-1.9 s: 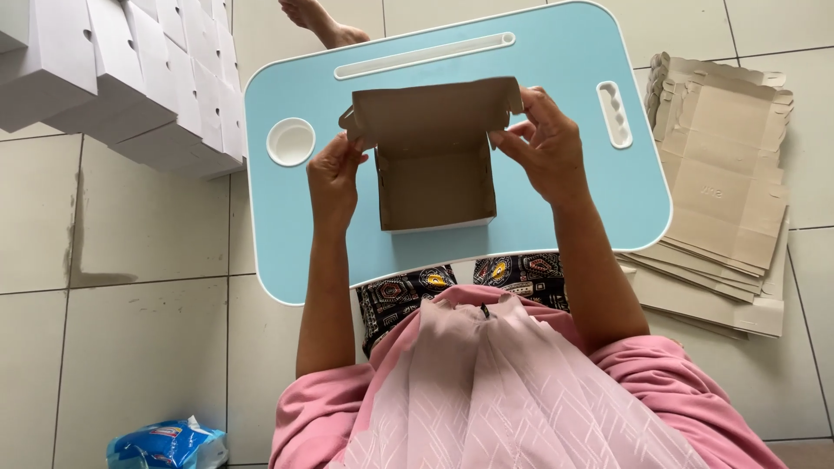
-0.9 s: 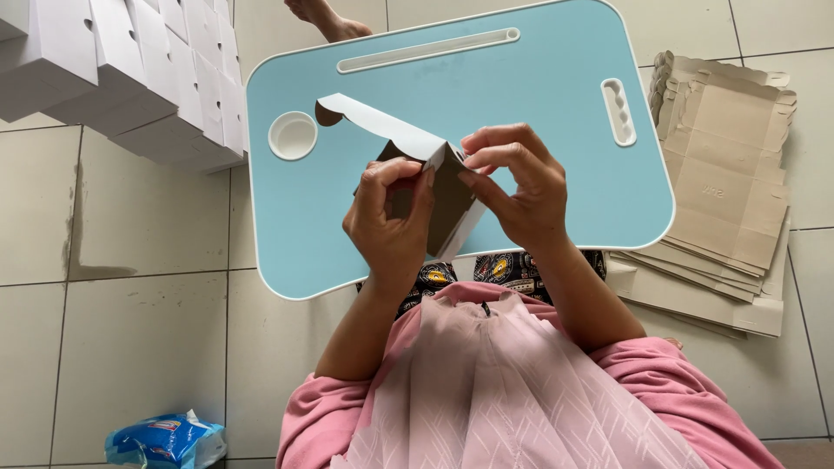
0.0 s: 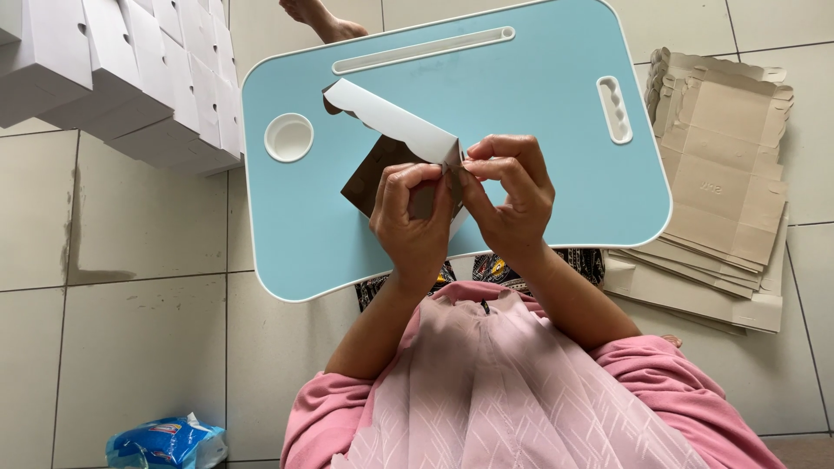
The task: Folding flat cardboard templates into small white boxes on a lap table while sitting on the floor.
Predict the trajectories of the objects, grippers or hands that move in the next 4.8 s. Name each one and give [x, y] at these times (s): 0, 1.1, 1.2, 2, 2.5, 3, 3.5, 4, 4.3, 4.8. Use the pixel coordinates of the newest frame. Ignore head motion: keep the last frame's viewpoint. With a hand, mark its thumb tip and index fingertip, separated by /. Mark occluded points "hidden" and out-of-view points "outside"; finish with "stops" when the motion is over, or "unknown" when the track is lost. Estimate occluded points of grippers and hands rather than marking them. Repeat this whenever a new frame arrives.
white cardboard box with scalloped lid: [401, 163] [395, 165] [393, 165] [461, 178] [492, 179] [500, 168] [499, 167] [503, 164] [503, 163] [501, 157]
left hand: [449, 169]/[439, 171] [450, 182]/[450, 175] [452, 188]/[453, 172] [411, 166]/[370, 129] [431, 177]/[421, 150] [445, 183]/[431, 153] [446, 193]/[439, 182] [452, 192]/[448, 184] [453, 190]/[445, 185] [436, 196]/[441, 190]
right hand: [459, 165]/[461, 164] [456, 177]/[457, 169] [455, 177]/[459, 169] [536, 106]/[547, 112] [556, 112]/[580, 95] [444, 194]/[454, 186] [460, 183]/[460, 184] [469, 187]/[462, 186] [466, 192]/[459, 183] [461, 188]/[467, 183]

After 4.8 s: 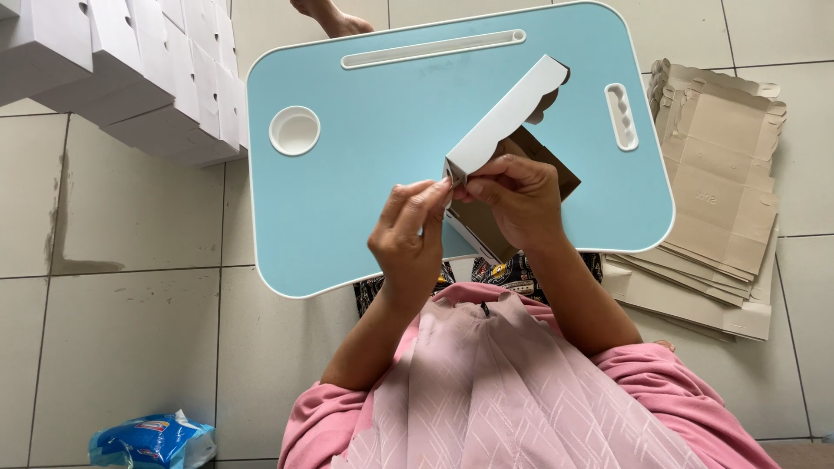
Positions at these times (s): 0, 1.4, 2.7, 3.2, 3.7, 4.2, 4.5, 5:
white cardboard box with scalloped lid: [511, 154] [511, 163] [506, 175] [491, 175] [488, 177] stops
left hand: [446, 189]/[452, 184] [463, 180]/[439, 195] [431, 161]/[432, 124] [419, 169]/[421, 138] [424, 173]/[428, 144] [422, 193]/[441, 163] [415, 197]/[441, 168] [459, 201]/[448, 157]
right hand: [468, 184]/[474, 179] [459, 193]/[456, 181] [576, 121]/[588, 121] [561, 144]/[570, 146] [558, 160]/[555, 139] [554, 192]/[545, 182] [551, 198]/[543, 189] [530, 205]/[531, 155]

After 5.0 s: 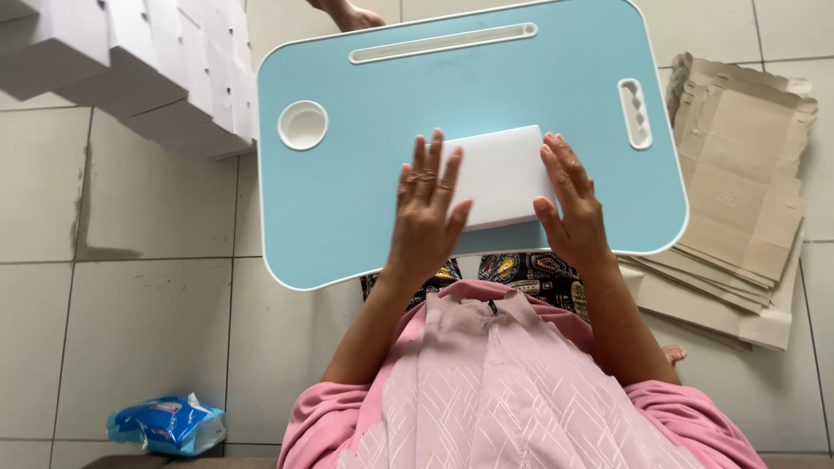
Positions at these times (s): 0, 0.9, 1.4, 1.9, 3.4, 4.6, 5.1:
white cardboard box with scalloped lid: [493, 177] [355, 189] [269, 220] hidden hidden hidden hidden
left hand: [467, 197]/[457, 152] [333, 214]/[284, 185] [241, 245]/[210, 233] outside [525, 169]/[532, 130] [584, 185]/[603, 148] [586, 186]/[605, 149]
right hand: [539, 201]/[541, 151] [390, 183]/[374, 151] [301, 200]/[276, 173] [325, 222]/[297, 194] [582, 120]/[591, 94] [617, 242]/[648, 224] [623, 246]/[641, 225]

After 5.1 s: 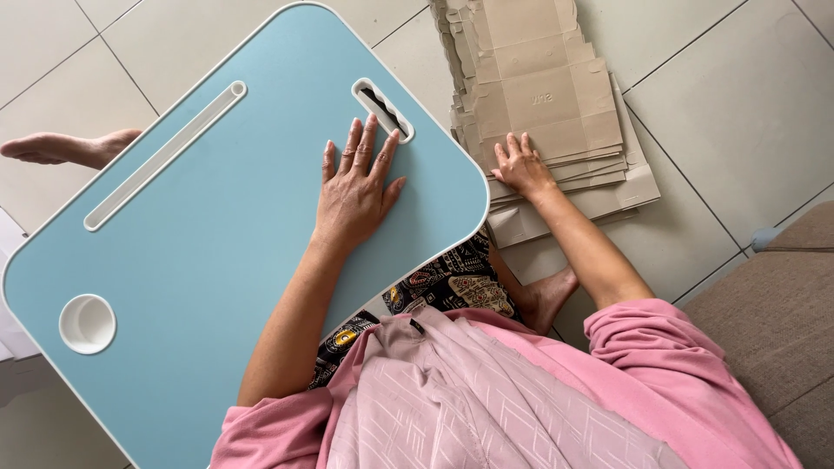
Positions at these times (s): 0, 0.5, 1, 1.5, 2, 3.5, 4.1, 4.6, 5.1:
flat brown cardboard box template: [537, 76] [539, 73] [507, 75] [219, 254] [203, 275] [205, 275] [210, 268] [213, 295] [218, 327]
left hand: [405, 178]/[398, 133] [406, 177]/[400, 132] [402, 175]/[390, 131] [235, 258]/[185, 217] [194, 353]/[129, 325] [338, 340]/[291, 305] [340, 340]/[292, 305] [273, 385]/[258, 366] [175, 363]/[156, 349]
right hand: [494, 172]/[497, 145] [502, 153]/[481, 140] [526, 60]/[508, 45] [250, 362]/[249, 357] [335, 322]/[306, 317] [315, 353]/[283, 305] [337, 360]/[295, 302] [377, 294]/[355, 279] [298, 226]/[286, 227]

